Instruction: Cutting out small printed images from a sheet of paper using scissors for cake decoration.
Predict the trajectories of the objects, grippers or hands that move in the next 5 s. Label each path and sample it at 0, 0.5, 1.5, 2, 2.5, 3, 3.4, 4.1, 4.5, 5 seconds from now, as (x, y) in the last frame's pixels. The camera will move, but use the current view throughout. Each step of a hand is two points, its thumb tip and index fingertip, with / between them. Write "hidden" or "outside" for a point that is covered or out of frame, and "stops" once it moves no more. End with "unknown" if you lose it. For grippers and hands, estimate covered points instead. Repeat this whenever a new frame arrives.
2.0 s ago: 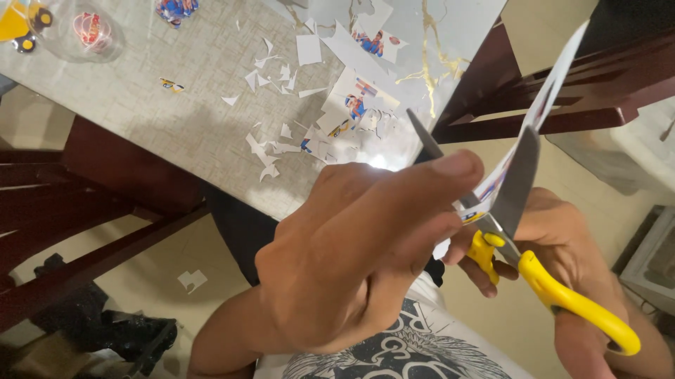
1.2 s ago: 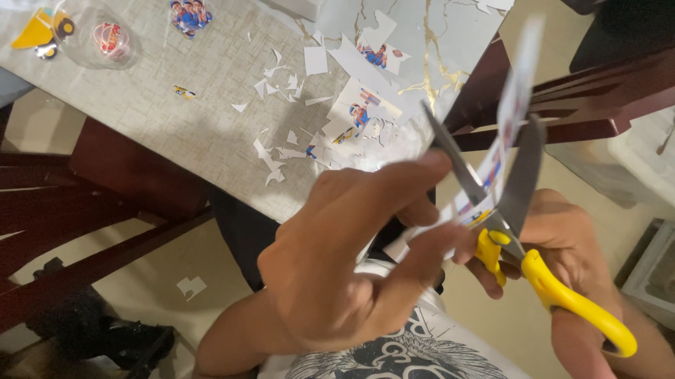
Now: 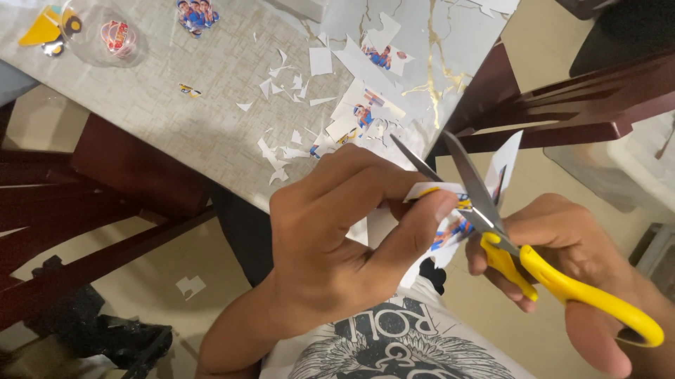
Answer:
yellow-handled scissors: (500, 238) (502, 248) (518, 258) (526, 273) (524, 276) (497, 272) (494, 270) (501, 273) (506, 273) (508, 276)
paper sheet with cartoon character prints: (480, 200) (482, 217) (475, 223) (504, 212) (500, 209) (466, 208) (468, 189) (482, 203) (476, 200) (480, 209)
small yellow excavator cutout: (443, 194) (451, 203) (463, 223) (478, 246) (478, 247) (458, 245) (453, 242) (439, 238) stops
left hand: (446, 200)/(432, 188) (454, 198)/(431, 197) (456, 235)/(425, 227) (465, 254)/(450, 237) (457, 257)/(449, 241) (437, 259)/(423, 243) (434, 251)/(422, 240) (424, 235)/(400, 226) (424, 240)/(400, 232) (432, 242)/(408, 231)
right hand: (641, 350)/(490, 267) (629, 353)/(482, 263) (615, 324)/(492, 277) (645, 311)/(492, 271) (579, 277)/(480, 268) (572, 308)/(471, 292) (592, 351)/(454, 281) (601, 342)/(480, 274) (580, 328)/(478, 275) (593, 328)/(485, 266)

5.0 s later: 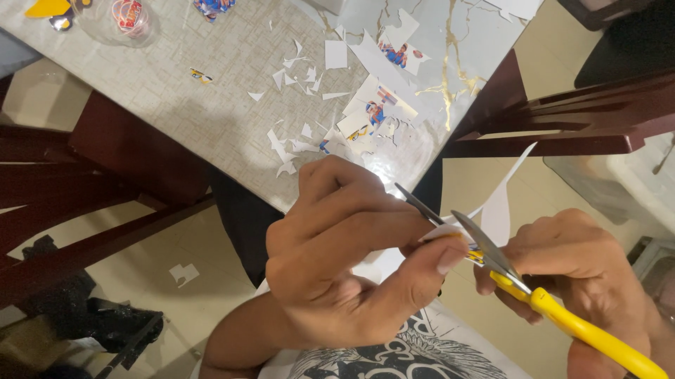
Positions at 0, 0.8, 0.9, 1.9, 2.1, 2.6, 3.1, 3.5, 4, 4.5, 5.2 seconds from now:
yellow-handled scissors: (517, 282) (513, 279) (511, 276) (509, 281) (500, 278) (486, 267) (387, 158) (398, 151) (471, 145) (505, 133) (463, 273)
paper sheet with cartoon character prints: (494, 214) (488, 218) (486, 216) (493, 192) (485, 193) (482, 183) (416, 150) stops
small yellow excavator cutout: (460, 242) (460, 241) (458, 240) (467, 257) (462, 253) (453, 238) (352, 133) (347, 192) (401, 196) (400, 183) (450, 206)
left hand: (455, 243)/(432, 231) (455, 244)/(438, 233) (450, 243)/(434, 228) (445, 268)/(432, 258) (444, 266)/(428, 259) (431, 250)/(421, 246) (348, 137)/(340, 132) (338, 194)/(323, 198) (398, 207)/(390, 164) (401, 194)/(395, 190) (445, 233)/(426, 226)
right hand: (605, 337)/(492, 271) (591, 330)/(488, 284) (595, 324)/(491, 278) (581, 310)/(472, 291) (577, 316)/(465, 291) (565, 325)/(448, 294) (402, 154)/(384, 174) (385, 211)/(358, 168) (406, 211)/(412, 164) (423, 189)/(438, 153) outside/(437, 253)

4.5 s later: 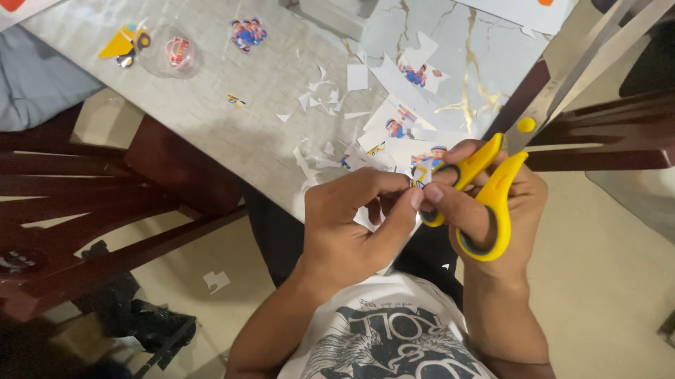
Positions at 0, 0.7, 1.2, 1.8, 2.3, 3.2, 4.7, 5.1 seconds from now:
yellow-handled scissors: (517, 137) (478, 272) (483, 265) (481, 267) (479, 268) (484, 273) (485, 273) (491, 273)
small yellow excavator cutout: (416, 184) (458, 201) (471, 202) (473, 210) (469, 211) (468, 224) stops
left hand: (415, 193)/(410, 190) (454, 226)/(436, 220) (467, 228)/(450, 226) (465, 228)/(448, 227) (464, 234)/(450, 233) (458, 244)/(451, 238) (466, 247)/(444, 234) (464, 234)/(440, 239)
right hand: (438, 191)/(452, 157) (489, 375)/(453, 254) (498, 359)/(450, 260) (498, 367)/(447, 269) (485, 368)/(452, 282) (511, 369)/(460, 274) (531, 365)/(456, 279) (544, 351)/(457, 279)

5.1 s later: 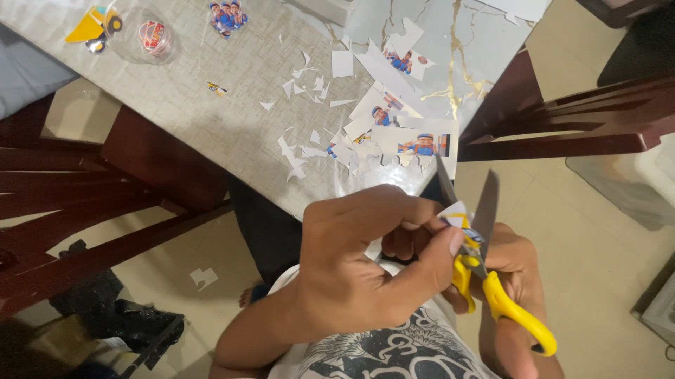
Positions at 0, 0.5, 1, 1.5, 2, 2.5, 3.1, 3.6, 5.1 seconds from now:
yellow-handled scissors: (481, 268) (481, 269) (478, 270) (474, 265) (460, 251) (449, 249) stops
small yellow excavator cutout: (461, 223) (454, 230) (447, 230) (444, 228) (432, 219) (420, 212) (421, 214) stops
left hand: (452, 233)/(427, 238) (451, 238)/(427, 237) (443, 238)/(429, 235) (440, 240)/(426, 239) (426, 227)/(415, 227) (415, 218)/(406, 221) (414, 211)/(404, 212) stops
right hand: (534, 347)/(447, 274) (533, 355)/(455, 275) (521, 366)/(448, 272) (517, 356)/(448, 273) (496, 337)/(441, 272) (477, 324)/(432, 267) (481, 334)/(434, 260) (485, 338)/(436, 262) (476, 332)/(439, 264)

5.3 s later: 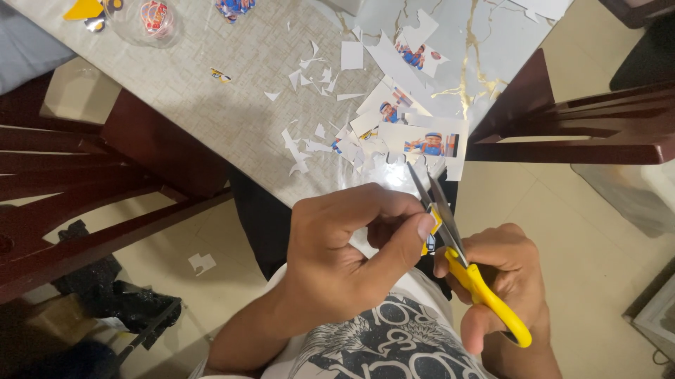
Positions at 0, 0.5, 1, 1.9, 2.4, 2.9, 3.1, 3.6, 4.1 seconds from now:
yellow-handled scissors: (462, 259) (460, 258) (462, 257) (442, 175) (400, 134) (346, 122) (292, 85) (267, 51) (518, 118)
small yellow excavator cutout: (431, 228) (432, 225) (434, 227) (382, 159) (344, 168) (312, 168) (268, 124) (224, 89) (224, 89)
left hand: (424, 224)/(416, 222) (425, 220)/(419, 214) (429, 223)/(424, 214) (373, 156)/(376, 153) (331, 160)/(332, 162) (297, 175)/(297, 175) (242, 172)/(245, 172) (197, 214)/(201, 212) (291, 165)/(284, 146)
right hand: (482, 345)/(444, 272) (475, 337)/(442, 269) (482, 341)/(444, 270) (423, 235)/(411, 199) (361, 171)/(371, 148) (322, 167)/(328, 146) (273, 126)/(284, 109) (243, 85)/(260, 71) (479, 143)/(507, 127)

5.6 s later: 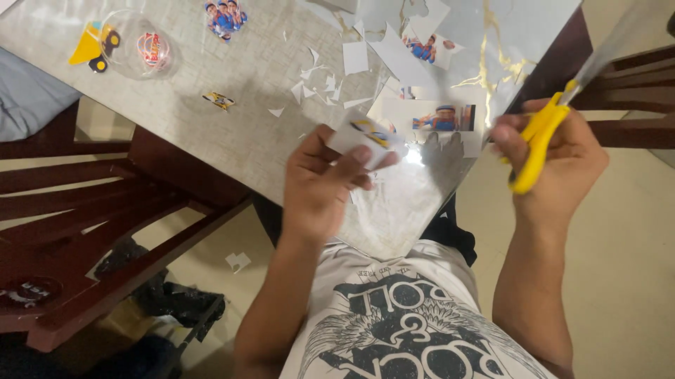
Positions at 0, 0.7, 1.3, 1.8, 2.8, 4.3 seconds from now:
yellow-handled scissors: (564, 100) outside outside (639, 244) outside (554, 202)
white paper square with excavator print: (365, 138) (484, 183) (562, 278) (565, 297) outside (544, 149)
left hand: (362, 149)/(361, 133) (490, 216)/(495, 165) (567, 318)/(580, 290) (523, 290)/(541, 279) (663, 247)/(655, 227) (520, 185)/(464, 199)
right hand: (497, 130)/(529, 105) (525, 188)/(563, 139) (566, 285)/(609, 244) (571, 322)/(584, 271) outside (525, 284)/(520, 212)

